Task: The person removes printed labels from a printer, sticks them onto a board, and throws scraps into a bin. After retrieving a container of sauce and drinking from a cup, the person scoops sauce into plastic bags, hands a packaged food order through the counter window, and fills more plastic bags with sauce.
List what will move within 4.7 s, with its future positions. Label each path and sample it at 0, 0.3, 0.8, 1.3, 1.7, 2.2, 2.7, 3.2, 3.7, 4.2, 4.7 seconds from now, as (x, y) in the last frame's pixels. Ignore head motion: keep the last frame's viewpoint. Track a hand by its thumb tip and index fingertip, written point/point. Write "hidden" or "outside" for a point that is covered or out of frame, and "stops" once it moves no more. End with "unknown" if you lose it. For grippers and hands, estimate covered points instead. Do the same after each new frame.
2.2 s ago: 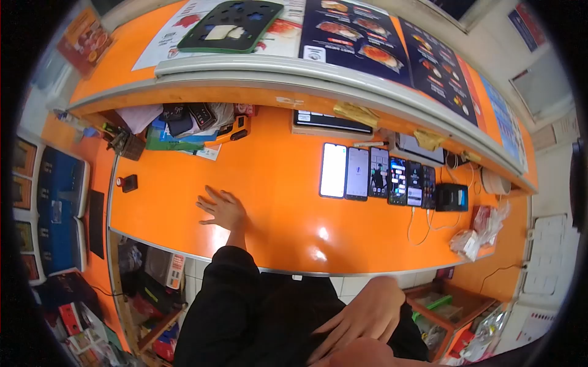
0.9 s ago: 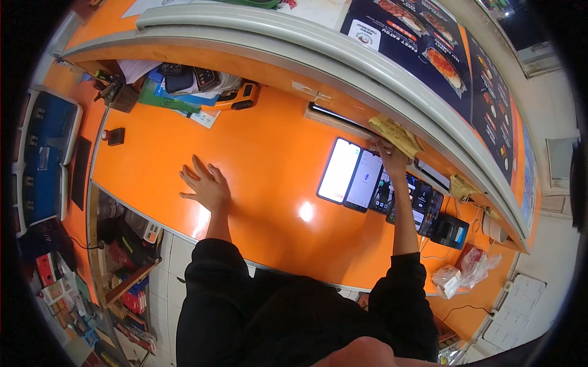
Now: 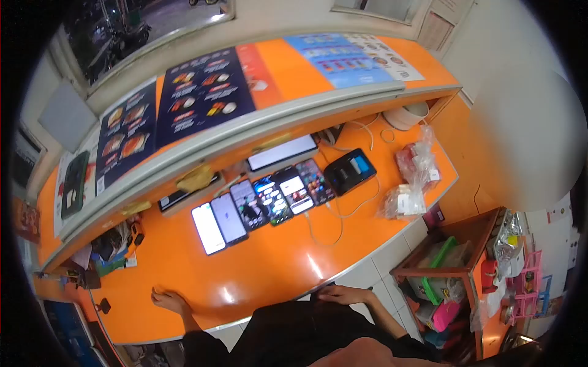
white printed label: hidden hidden hidden hidden (517, 284) (501, 277) (508, 277) (510, 276) (511, 289) (514, 270) (507, 264)
left hand: (158, 285)/(149, 286) (245, 235)/(235, 229) (394, 217)/(397, 211) (484, 270)/(489, 266) (508, 289)/(512, 286) (500, 277)/(501, 271) (501, 281)/(501, 277) (502, 279)/(503, 278) (503, 280)/(504, 276) (511, 274)/(510, 272) (503, 271)/(504, 259)
right hand: (321, 295)/(317, 297) (385, 212)/(381, 219) (433, 253)/(427, 253) (462, 325)/(460, 323) (475, 342)/(474, 341) (496, 332)/(495, 330) (507, 282)/(508, 279) (507, 280)/(507, 279) (510, 286)/(510, 287) (511, 281)/(515, 279) (507, 273)/(509, 271)

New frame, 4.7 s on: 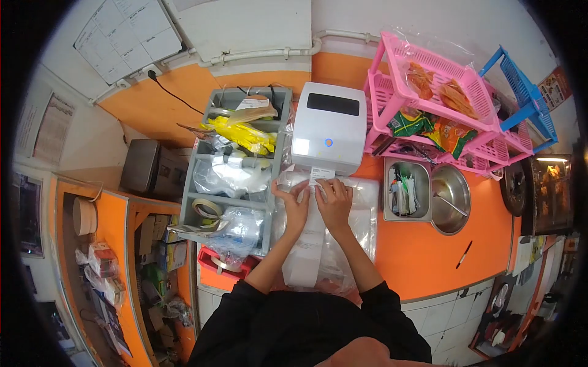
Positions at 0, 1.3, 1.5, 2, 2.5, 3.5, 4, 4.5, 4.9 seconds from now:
white printed label: (287, 181) (297, 175) (298, 174) (301, 170) (296, 169) (298, 175) (179, 258) (82, 272) (70, 244)
white printed label: (322, 175) (319, 173) (317, 173) (320, 173) (316, 170) (336, 178) (229, 271) (94, 272) (82, 242)
long white label backing strip: (311, 229) (327, 208) (325, 208) (330, 205) (329, 206) (325, 188) (314, 202) stops
left hand: (307, 187)/(277, 175) (306, 185)/(285, 171) (307, 184)/(286, 170) (314, 175)/(291, 164) (311, 175)/(287, 164) (311, 186)/(284, 175) (220, 276)/(176, 251) (97, 267)/(82, 268) (84, 239)/(71, 240)
right hand: (318, 187)/(319, 179) (316, 176)/(320, 173) (313, 180)/(318, 176) (318, 176)/(323, 173) (315, 177)/(318, 172) (338, 177)/(342, 181) (234, 269)/(234, 271) (107, 284)/(96, 277) (86, 236)/(84, 231)

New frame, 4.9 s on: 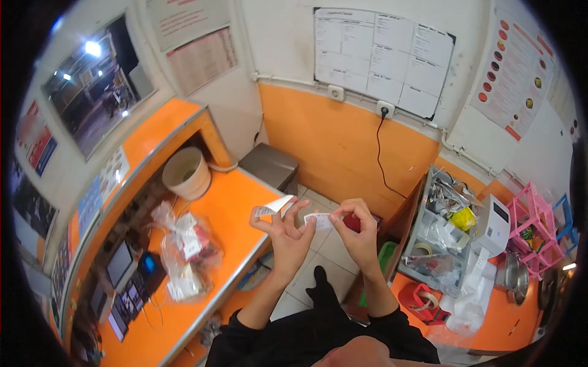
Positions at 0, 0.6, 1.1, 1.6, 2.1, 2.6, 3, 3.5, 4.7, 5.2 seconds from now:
white printed label: (274, 206) (342, 58) (347, 35) (360, 29) (365, 30) (368, 31) (364, 27) (365, 29) (390, 84) (414, 68)
white printed label: (318, 221) (403, 88) (380, 41) stops
left hand: (313, 219)/(275, 201) (353, 87)/(344, 76) (360, 55)/(348, 43) (372, 45)/(358, 35) (375, 44)/(361, 34) (377, 45)/(363, 35) (373, 40)/(360, 30) (363, 44)/(365, 41) (355, 104)/(354, 95) (391, 86)/(394, 76)
right hand: (332, 217)/(337, 209) (404, 86)/(409, 86) (385, 40)/(390, 41) (384, 38)/(388, 38) (385, 38)/(389, 39) (388, 40)/(397, 40) (389, 42)/(395, 42) (383, 42)/(390, 40) (400, 98)/(403, 99) (421, 78)/(427, 79)

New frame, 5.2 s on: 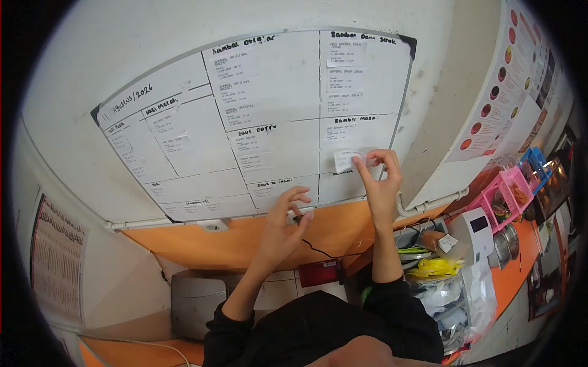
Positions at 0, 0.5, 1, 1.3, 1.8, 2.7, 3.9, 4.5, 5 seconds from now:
white printed label: (348, 160) (337, 154) (336, 152) (336, 152) (338, 154) (343, 152) stops
left hand: (309, 213)/(304, 187) (324, 199)/(329, 167) (328, 192)/(331, 160) (327, 191)/(330, 157) (332, 183)/(328, 149) outside unknown
right hand: (356, 159)/(368, 156) (346, 155)/(358, 153) (345, 151)/(357, 150) (348, 150)/(359, 150) (358, 154)/(371, 157) (297, 346)/(310, 344) unknown

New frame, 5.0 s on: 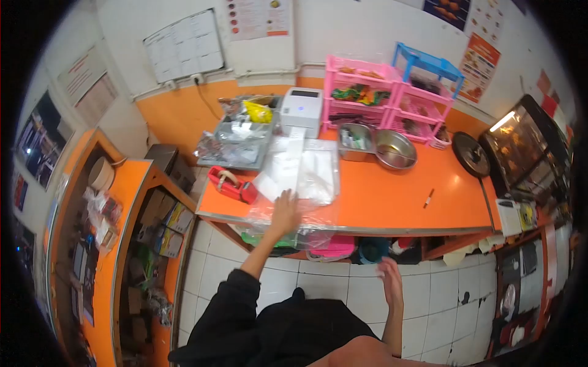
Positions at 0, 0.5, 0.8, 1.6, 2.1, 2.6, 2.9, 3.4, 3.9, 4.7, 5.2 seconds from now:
long white label backing strip: (289, 163) (289, 163) (297, 149) (224, 105) (134, 101) (160, 100) (160, 100) (159, 128) (170, 165) (143, 145) hidden
left hand: (297, 209)/(296, 192) (240, 241)/(237, 226) (198, 211)/(199, 200) (141, 182)/(143, 176) (147, 116)/(152, 107) (159, 106)/(161, 105) (159, 103)/(157, 102) (159, 128)/(161, 130) (161, 168)/(166, 171) (150, 140)/(153, 142) (146, 158)/(143, 156)
right hand: (389, 263)/(384, 257) (308, 136)/(313, 137) (306, 133)/(311, 137) (252, 73)/(261, 74) (138, 82)/(144, 84) (156, 69)/(158, 69) (161, 101)/(159, 97) (157, 122)/(159, 123) (191, 140)/(195, 141) (191, 140)/(194, 142) (208, 161)/(213, 164)

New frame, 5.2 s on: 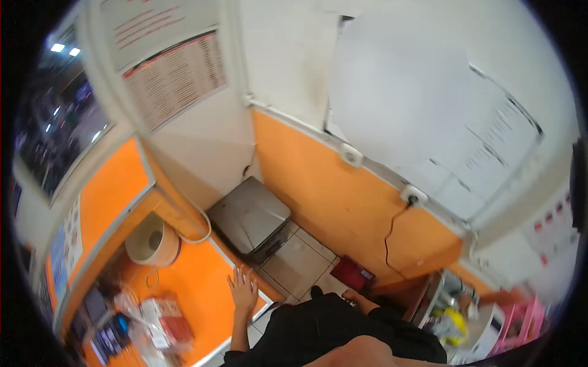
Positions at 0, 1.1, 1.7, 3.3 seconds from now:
left hand: (257, 278)/(250, 267) (262, 292)/(262, 285) outside unknown
right hand: (340, 294)/(343, 295) outside unknown

